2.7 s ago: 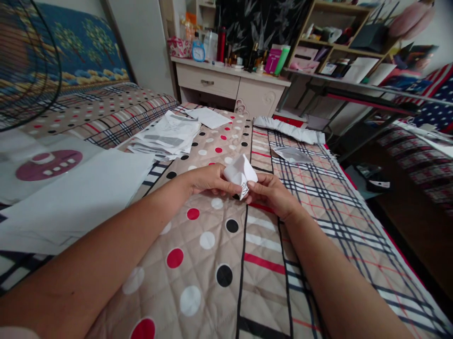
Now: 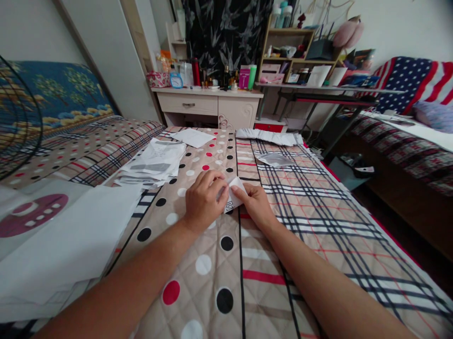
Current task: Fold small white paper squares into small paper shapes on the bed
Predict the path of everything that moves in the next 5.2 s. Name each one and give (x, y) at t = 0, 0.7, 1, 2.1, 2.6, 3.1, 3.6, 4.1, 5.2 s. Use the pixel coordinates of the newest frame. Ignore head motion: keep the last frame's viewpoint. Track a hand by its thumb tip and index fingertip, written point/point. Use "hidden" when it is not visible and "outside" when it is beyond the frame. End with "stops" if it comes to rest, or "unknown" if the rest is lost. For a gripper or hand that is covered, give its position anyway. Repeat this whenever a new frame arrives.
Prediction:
small folded white paper with black print: (234, 193) (230, 190) (230, 191) (230, 182) (233, 190) (236, 194) (235, 196) (234, 197) (235, 205)
left hand: (225, 187)/(227, 187) (230, 188)/(229, 179) (232, 194)/(231, 191) (227, 185)/(226, 189) (232, 192)/(226, 201) (234, 193)/(229, 200) (232, 192)/(229, 200) (234, 193)/(228, 202) (236, 195)/(230, 197)
right hand: (232, 187)/(237, 200) (231, 196)/(232, 202) (228, 199)/(232, 201) (238, 185)/(243, 176) (238, 184)/(240, 189) (240, 183)/(243, 189) (239, 184)/(247, 193) (238, 184)/(244, 181) (235, 189)/(240, 191)

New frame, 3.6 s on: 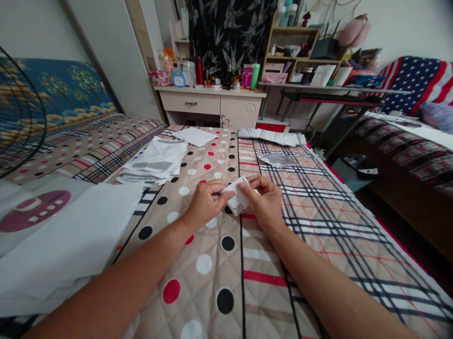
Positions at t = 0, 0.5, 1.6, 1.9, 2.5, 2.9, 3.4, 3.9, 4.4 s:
small folded white paper with black print: (237, 196) (235, 196) (236, 205) (229, 191) (227, 190) (226, 190) (225, 191) (228, 203) (242, 191)
left hand: (234, 192)/(231, 200) (236, 193)/(229, 201) (238, 195)/(232, 197) (226, 182)/(220, 188) (224, 181)/(218, 188) (224, 182)/(217, 189) (224, 182)/(216, 190) (231, 192)/(223, 195) (241, 196)/(233, 210)
right hand: (241, 183)/(249, 193) (240, 184)/(246, 181) (237, 188)/(242, 190) (233, 187)/(236, 188) (235, 185)/(238, 183) (235, 186)/(240, 185) (233, 190)/(241, 191) (232, 189)/(238, 193) (251, 176)/(255, 190)

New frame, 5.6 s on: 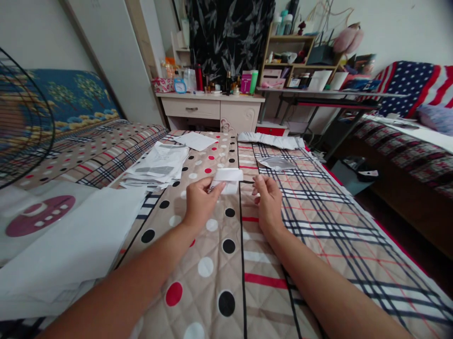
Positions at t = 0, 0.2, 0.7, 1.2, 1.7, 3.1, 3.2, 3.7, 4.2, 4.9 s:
small folded white paper with black print: (228, 180) (224, 181) (232, 189) (234, 196) (235, 201) (234, 208) (234, 209) (233, 208) (234, 210) (232, 199)
left hand: (225, 184)/(226, 185) (228, 184)/(226, 181) (233, 191)/(234, 192) (237, 197)/(232, 182) (232, 197)/(235, 184) (233, 194)/(238, 191) (233, 192)/(238, 189) (235, 192)/(235, 192) (239, 196)/(233, 194) (236, 193)/(233, 197)
right hand: (257, 177)/(252, 182) (238, 185)/(244, 180) (240, 186)/(243, 190) (239, 191)/(243, 194) (235, 191)/(240, 197) (234, 193)/(240, 201) (235, 192)/(240, 199) (236, 193)/(238, 200) (238, 190)/(241, 201) (250, 179)/(245, 190)

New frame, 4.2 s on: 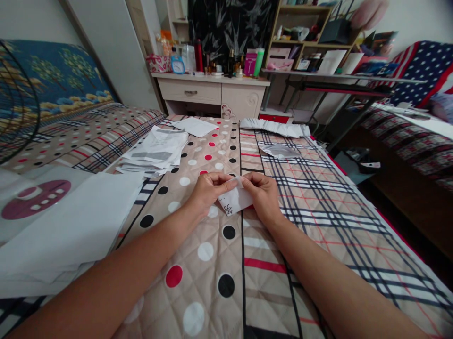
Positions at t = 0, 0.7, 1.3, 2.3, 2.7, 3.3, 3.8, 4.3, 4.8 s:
small folded white paper with black print: (235, 197) (233, 186) (233, 186) (233, 189) (230, 190) (236, 177) (233, 192) stops
left hand: (241, 183)/(234, 181) (238, 180)/(234, 184) (229, 167)/(239, 179) (233, 176)/(234, 175) (232, 179)/(230, 176) (240, 192)/(233, 187) (230, 193)/(223, 191) (227, 194)/(229, 187) (223, 193)/(228, 198)
right hand: (240, 177)/(242, 188) (253, 165)/(247, 178) (239, 177)/(240, 184) (240, 177)/(243, 178) (232, 192)/(238, 183) (238, 181)/(244, 176) (238, 193)/(241, 190) (241, 195)/(240, 191) (249, 197)/(240, 203)

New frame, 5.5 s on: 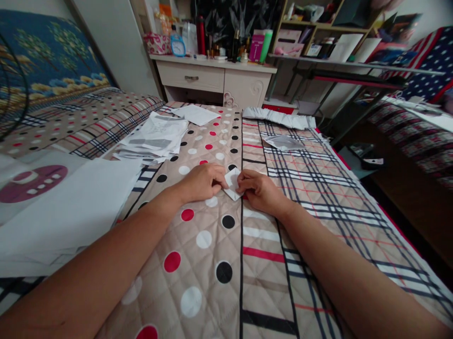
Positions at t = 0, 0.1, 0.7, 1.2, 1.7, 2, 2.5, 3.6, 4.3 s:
small folded white paper with black print: (232, 185) (233, 185) (234, 184) (238, 184) (239, 185) (238, 186) (232, 182) (239, 176) (243, 171)
left hand: (219, 184)/(228, 191) (220, 184)/(229, 190) (235, 190)/(225, 191) (235, 194)/(239, 186) (237, 193)/(245, 192) (236, 192)/(244, 193) (232, 193)/(227, 176) (225, 176)/(224, 185) (238, 173)/(236, 174)
right hand: (250, 193)/(240, 198) (251, 192)/(240, 198) (250, 193)/(240, 200) (251, 189)/(249, 187) (255, 187)/(254, 188) (252, 184)/(253, 187) (239, 189)/(241, 181) (241, 182)/(245, 185) (240, 178)/(241, 176)

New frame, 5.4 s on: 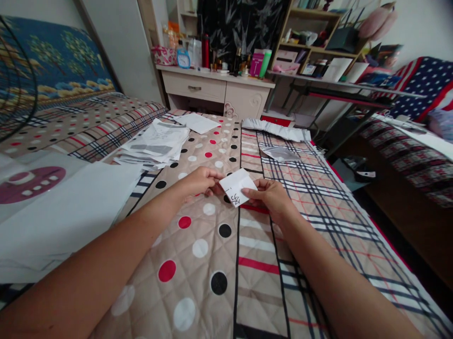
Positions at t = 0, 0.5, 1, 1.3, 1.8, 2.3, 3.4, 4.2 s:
small folded white paper with black print: (238, 186) (238, 190) (237, 197) (238, 195) (238, 197) (239, 199) stops
left hand: (223, 187)/(230, 184) (232, 192)/(231, 184) (228, 189)/(232, 188) (232, 188)/(234, 190) (229, 188)/(234, 193) (228, 190)/(234, 198) (223, 194)/(233, 202) (235, 197)/(229, 201)
right hand: (240, 190)/(247, 189) (243, 194)/(250, 193) (245, 194)/(246, 194) (245, 194)/(241, 189) (250, 191)/(241, 195) (250, 194)/(241, 202) (246, 200)/(243, 207) (253, 197)/(243, 199)

